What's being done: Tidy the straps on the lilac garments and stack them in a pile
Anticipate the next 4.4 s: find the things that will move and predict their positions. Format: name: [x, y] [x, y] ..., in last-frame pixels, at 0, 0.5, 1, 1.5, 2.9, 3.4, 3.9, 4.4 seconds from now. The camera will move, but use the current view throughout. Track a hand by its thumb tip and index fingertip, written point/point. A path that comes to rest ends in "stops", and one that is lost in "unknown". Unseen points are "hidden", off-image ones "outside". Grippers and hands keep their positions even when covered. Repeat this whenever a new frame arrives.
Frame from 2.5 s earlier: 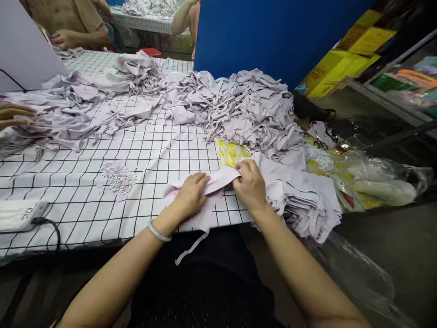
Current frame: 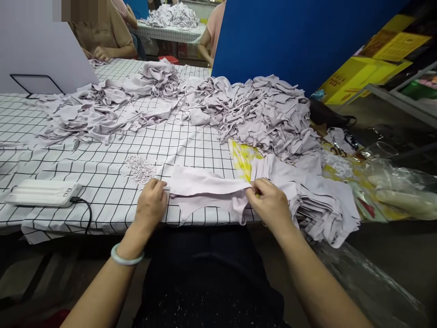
lilac camisole with thin straps: [206, 190] [229, 203] [228, 209] [204, 190] [209, 186] [206, 191] [207, 191] [204, 181]
left hand: [160, 190]/[168, 187] [186, 175]/[184, 178] [166, 183]/[170, 167] [168, 191]/[173, 189] [190, 193]/[190, 175] [227, 218]/[245, 217] [243, 226]/[245, 228] [234, 194]/[236, 196]
right hand: [254, 187]/[257, 195] [281, 208]/[273, 201] [292, 196]/[281, 189] [245, 198]/[237, 189] [235, 188]/[232, 178] [239, 237]/[234, 242] [275, 206]/[261, 196] [238, 195]/[234, 206]

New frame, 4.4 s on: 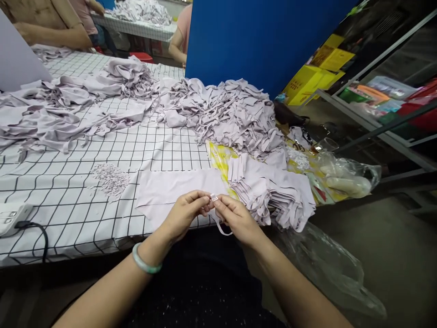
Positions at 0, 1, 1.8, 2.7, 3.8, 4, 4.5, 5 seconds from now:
lilac camisole with thin straps: [179, 190] [181, 190] [178, 185] [178, 183] [190, 198] [182, 202] [165, 202] [162, 201]
left hand: [210, 198]/[213, 200] [206, 205]/[210, 204] [198, 193]/[200, 196] [199, 192]/[200, 195] [161, 195]/[171, 193] [145, 237]/[162, 233] [155, 239]/[159, 238] [143, 219]/[149, 218]
right hand: [214, 199]/[211, 210] [215, 206]/[216, 216] [206, 193]/[205, 196] [204, 190]/[205, 195] [196, 250]/[196, 247] [154, 252]/[156, 244] [162, 215]/[160, 208] [143, 224]/[144, 237]

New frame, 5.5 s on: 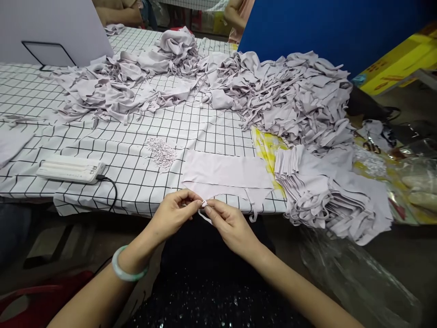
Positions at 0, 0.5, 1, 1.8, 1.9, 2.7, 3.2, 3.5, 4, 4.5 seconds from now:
lilac camisole with thin straps: [225, 176] [228, 175] [228, 174] [225, 167] stops
left hand: [204, 203]/[202, 205] [207, 209]/[209, 210] [209, 208]/[209, 212] [206, 175]/[209, 178] [206, 175]/[208, 177] stops
right hand: [205, 208]/[197, 211] [212, 210]/[215, 224] [212, 213]/[211, 224] [215, 177]/[218, 183] [212, 176]/[215, 183] [216, 167]/[217, 174] [215, 166]/[216, 174] [217, 164]/[218, 173] [217, 164]/[217, 173] [212, 166]/[214, 174]

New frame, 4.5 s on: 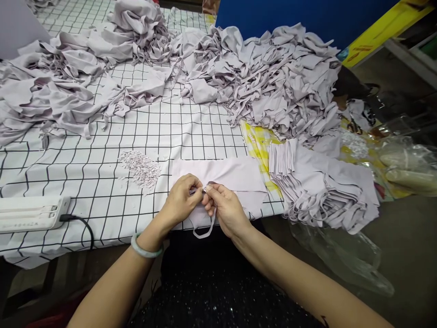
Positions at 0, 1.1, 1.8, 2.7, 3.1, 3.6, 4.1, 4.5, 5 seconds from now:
lilac camisole with thin straps: [218, 180] [225, 190] hidden [390, 168] [381, 163] [334, 164] [346, 173] stops
lilac camisole with thin straps: [203, 91] [203, 91] [203, 91] [203, 91] [203, 91] [203, 91] [197, 92] [195, 147] [217, 181]
left hand: [200, 188]/[201, 193] [181, 173]/[180, 168] [229, 210]/[210, 207] [318, 141]/[302, 133] [309, 135]/[308, 126] [298, 159]/[296, 139] [239, 159]/[232, 143] [181, 155]/[179, 140] [207, 175]/[205, 172]
right hand: [204, 184]/[207, 190] [254, 167]/[256, 169] outside/[406, 214] [391, 170]/[392, 160] [392, 163]/[399, 151] [345, 174]/[343, 161] [202, 104]/[203, 98] [218, 162]/[212, 167] [218, 173]/[223, 170]

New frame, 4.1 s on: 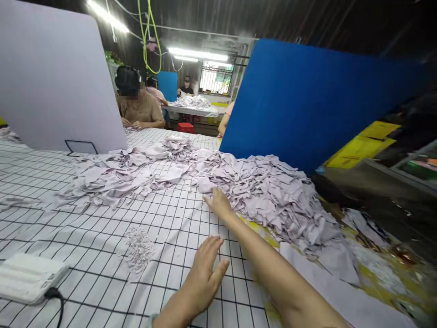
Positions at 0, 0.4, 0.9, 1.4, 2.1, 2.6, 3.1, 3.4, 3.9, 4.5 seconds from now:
lilac camisole with thin straps: [206, 186] [195, 233] [210, 281] outside [209, 312] outside outside outside [196, 311] [156, 315]
left hand: [227, 261]/[225, 240] [179, 242]/[182, 226] [198, 271]/[197, 266] unknown
right hand: [207, 197]/[208, 192] [212, 258]/[205, 261] [212, 271]/[217, 268] outside outside outside outside outside outside outside

